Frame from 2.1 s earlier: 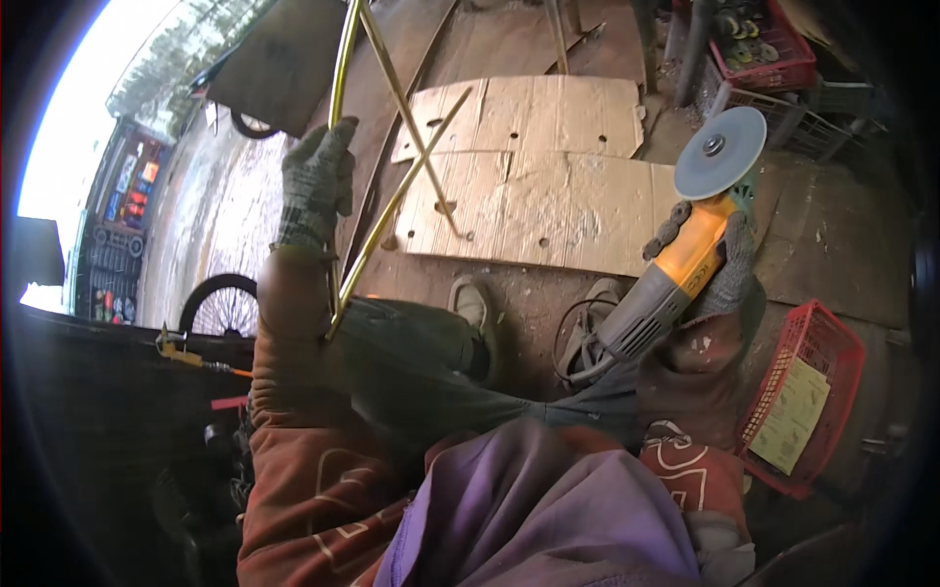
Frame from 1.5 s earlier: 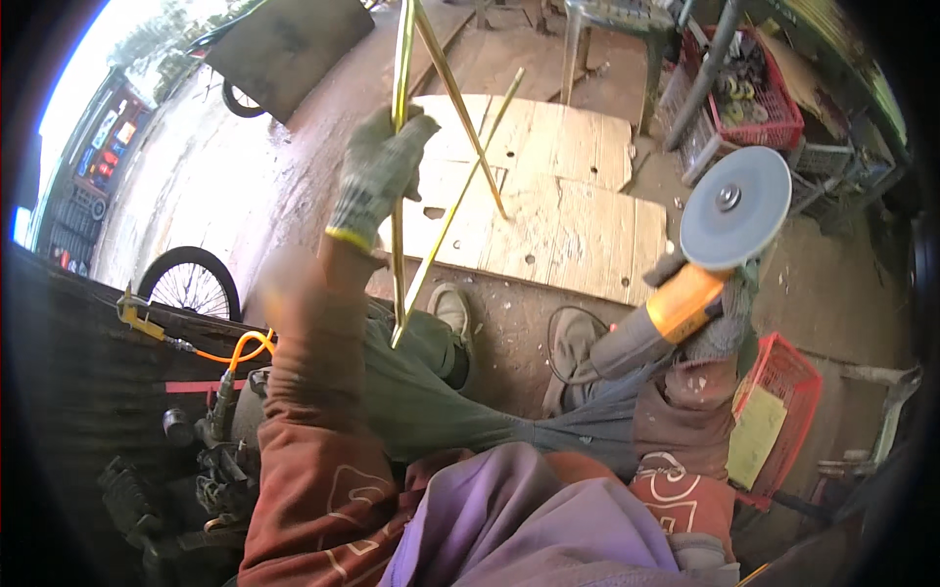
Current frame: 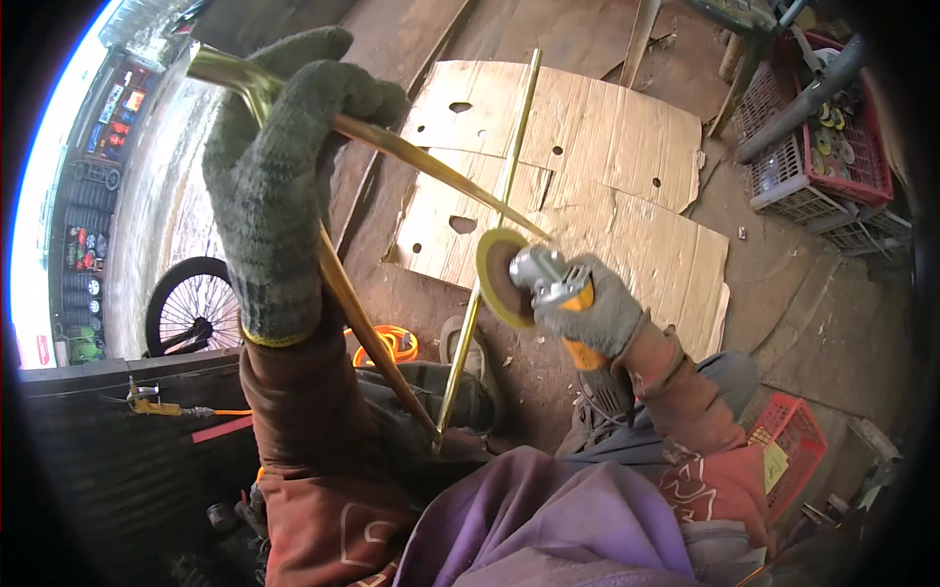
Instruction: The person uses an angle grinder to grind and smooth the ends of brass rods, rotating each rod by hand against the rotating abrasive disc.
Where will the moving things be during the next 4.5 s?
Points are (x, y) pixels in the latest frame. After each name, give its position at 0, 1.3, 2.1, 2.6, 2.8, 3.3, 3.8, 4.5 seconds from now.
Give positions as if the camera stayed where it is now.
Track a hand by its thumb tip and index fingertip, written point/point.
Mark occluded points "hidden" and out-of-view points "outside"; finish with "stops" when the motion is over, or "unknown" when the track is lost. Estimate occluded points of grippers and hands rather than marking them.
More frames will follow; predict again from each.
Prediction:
brass rod frame: (501, 207) (581, 274) (584, 265) (585, 266) (584, 266) (582, 267) (717, 237) (577, 285)
orange angle grinder: (573, 301) (640, 356) (656, 334) (658, 330) (659, 330) (659, 336) (621, 413) (602, 323)
left hand: (325, 73)/(338, 45) (816, 387)/(830, 355) (826, 385)/(839, 355) (822, 402)/(835, 371) (822, 406)/(835, 376) (816, 401)/(834, 362) (736, 259)/(731, 220) (569, 158)/(543, 106)
right hand: (541, 321)/(557, 281) (618, 350)/(648, 305) (623, 355)/(656, 312) (626, 356)/(659, 315) (628, 358)/(661, 318) (624, 359)/(655, 320) (586, 375)/(612, 338) (569, 330)/(590, 302)

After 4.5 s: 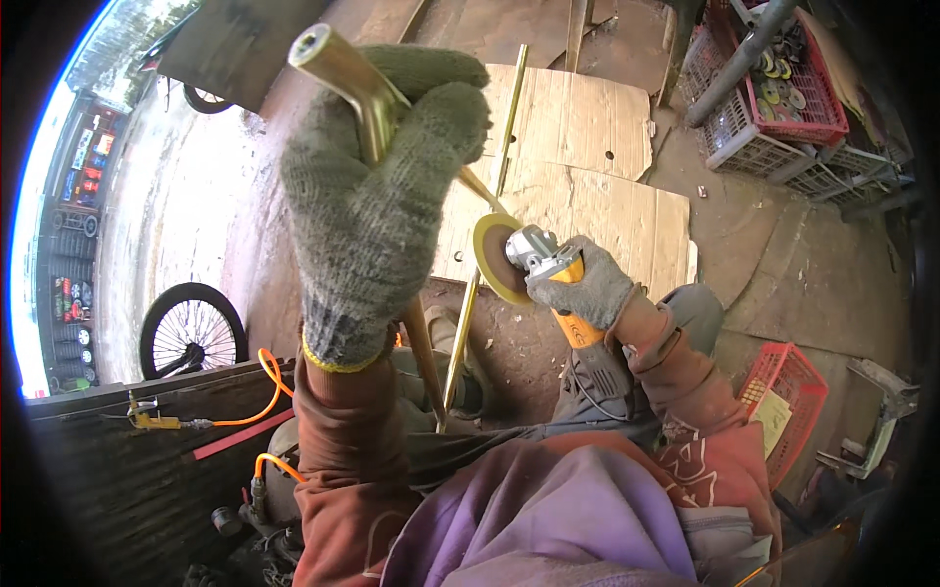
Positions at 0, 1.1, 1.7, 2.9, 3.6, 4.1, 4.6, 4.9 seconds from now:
brass rod frame: (495, 203) (506, 198) (529, 200) (464, 195) (471, 197) (563, 130) (566, 231) (583, 227)
orange angle grinder: (566, 282) (549, 283) (546, 291) (523, 283) (530, 313) (574, 311) (635, 300) (630, 287)
left hand: (464, 102)/(447, 74) (410, 102)/(405, 71) (399, 87)/(390, 65) (275, 121)/(280, 98) (312, 111)/(315, 92) (607, 128)/(587, 109) (795, 285)/(801, 254) (805, 295)/(811, 260)
right hand: (533, 291)/(552, 266) (516, 287)/(532, 264) (516, 303)/(529, 277) (494, 292)/(508, 272) (505, 324)/(517, 292) (539, 332)/(558, 287) (612, 320)/(647, 277) (598, 316)/(638, 273)

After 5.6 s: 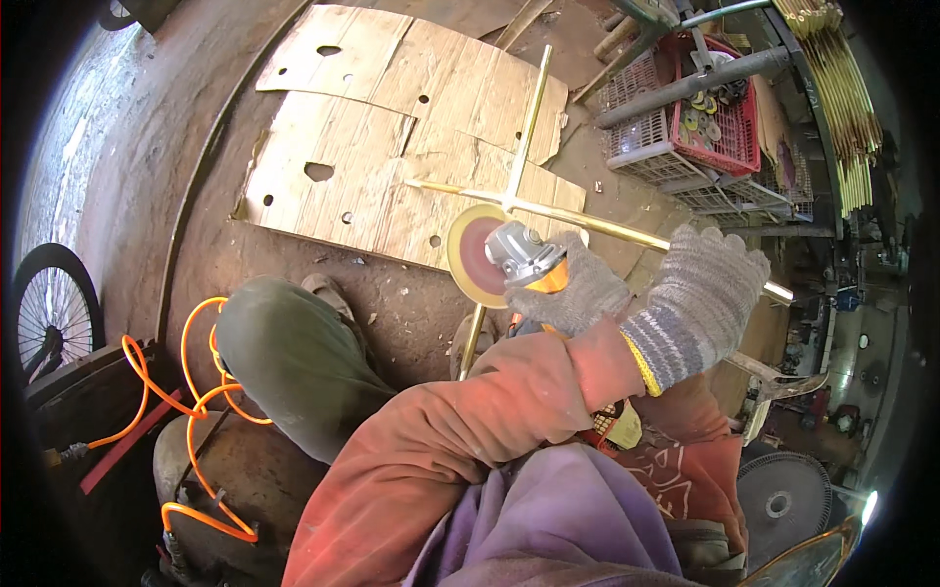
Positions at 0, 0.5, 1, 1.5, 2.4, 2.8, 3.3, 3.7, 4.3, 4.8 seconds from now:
brass rod frame: (510, 201) (508, 200) (508, 201) (513, 205) (503, 204) (480, 205) (617, 134) (553, 223) (536, 201) (558, 150)
orange angle grinder: (543, 271) (553, 282) (567, 281) (559, 292) (550, 298) (528, 303) (498, 297) (485, 287) (491, 307) (538, 277)
left hand: (736, 293)/(740, 271) (736, 296)/(739, 276) (739, 295)/(743, 275) (730, 299)/(733, 279) (739, 296)/(740, 278) (722, 291)/(726, 268) (591, 244)/(603, 180) (412, 264)/(374, 184) (381, 264)/(351, 198) outside
right hand: (515, 301)/(547, 255) (525, 313)/(551, 264) (541, 300)/(556, 289) (530, 318)/(547, 278) (518, 314)/(532, 280) (510, 329)/(521, 289) (484, 328)/(496, 280) (463, 321)/(457, 285) (468, 334)/(466, 292) (561, 230)/(533, 228)

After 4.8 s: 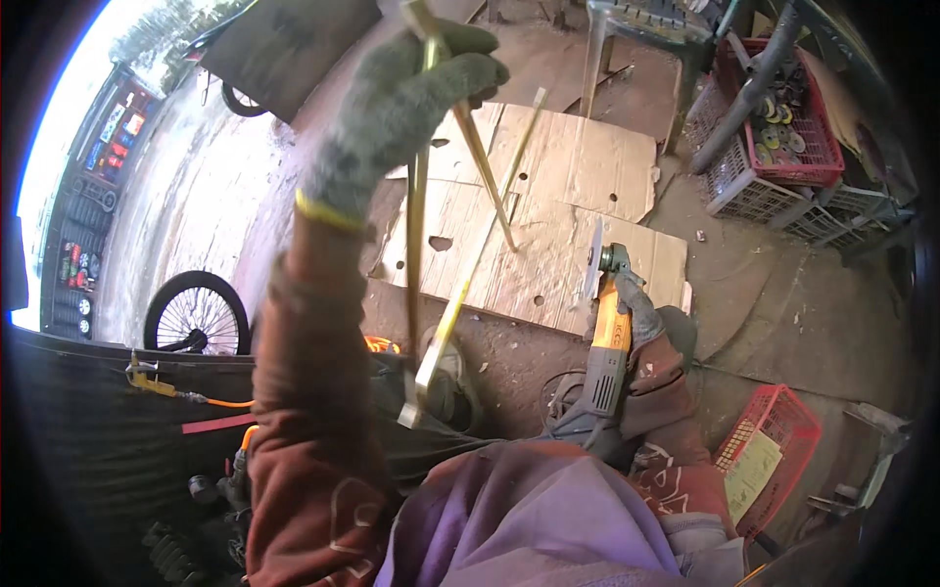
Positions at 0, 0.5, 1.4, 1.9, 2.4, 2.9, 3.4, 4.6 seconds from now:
brass rod frame: (496, 205) (470, 230) (390, 262) (423, 216) (436, 205) (429, 204) (420, 209) (397, 225)
orange angle grinder: (609, 326) (713, 389) (593, 350) (514, 307) (513, 295) (517, 287) (515, 309) (530, 307)
left hand: (484, 59)/(481, 45) (483, 64)/(489, 82) (339, 83)/(382, 89) (253, 116)/(295, 119) (252, 108)/(295, 109) (264, 107)/(302, 111) (275, 101)/(311, 104) (340, 68)/(381, 80)
right hand: (624, 278)/(605, 280) (742, 351)/(729, 305) (566, 372)/(585, 322) (486, 321)/(510, 287) (484, 302)/(507, 277) (487, 293)/(509, 269) (488, 324)/(512, 288) (503, 326)/(530, 286)

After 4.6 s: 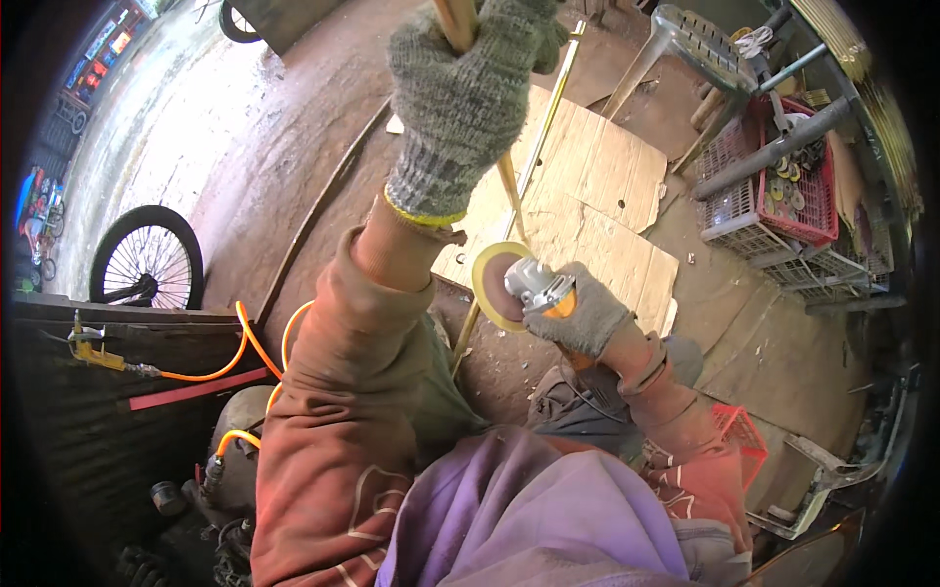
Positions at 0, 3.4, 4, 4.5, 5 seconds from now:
brass rod frame: (515, 201) (586, 233) (584, 235) (577, 150) (555, 353)
orange angle grinder: (558, 304) hidden hidden (634, 293) (597, 297)
left hand: outside/(548, 20) (796, 233)/(787, 218) (797, 233)/(786, 214) (771, 197)/(761, 173) (768, 195)/(733, 186)

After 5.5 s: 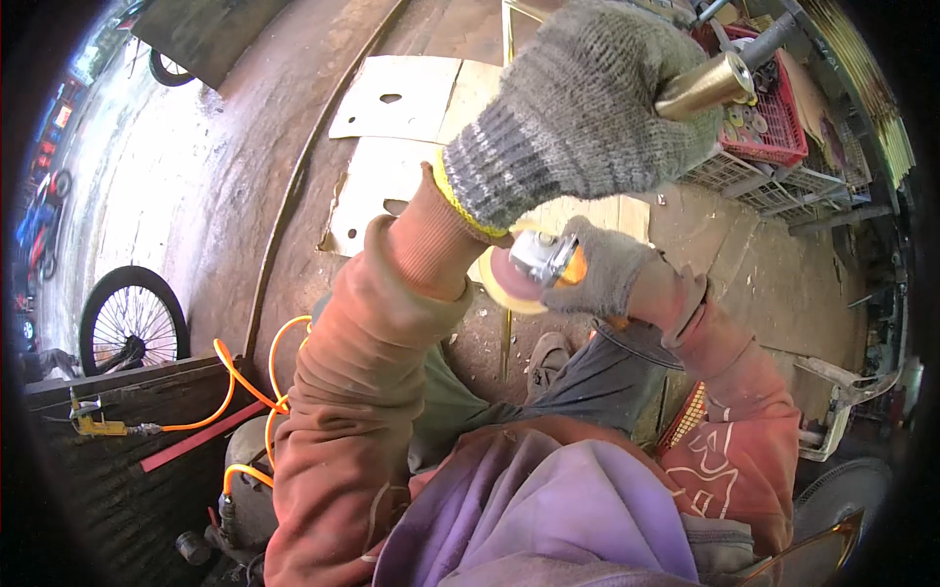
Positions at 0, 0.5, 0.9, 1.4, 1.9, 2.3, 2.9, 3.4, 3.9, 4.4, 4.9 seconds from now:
brass rod frame: (507, 330) (503, 165) (499, 140) (507, 139) (489, 142) (483, 142) (423, 162) (450, 150) (464, 147) (458, 145) (445, 148)
orange angle grinder: (566, 264) (544, 239) (520, 236) (512, 268) (512, 264) (506, 274) (520, 240) (512, 273) (493, 258) (486, 277) (479, 285)
left hand: (708, 118)/(676, 118) outside outside outside outside outside/(309, 2) (207, 0)/(263, 6) outside outside outside outside
right hand: (550, 298)/(576, 243) (522, 273)/(543, 235) (496, 268)/(514, 228) (496, 291)/(506, 249) (490, 280)/(498, 247) (482, 296)/(485, 257) (511, 207)/(512, 209) (491, 263)/(489, 249) (473, 249)/(472, 235) (461, 274)/(466, 248) (457, 265)/(460, 254)

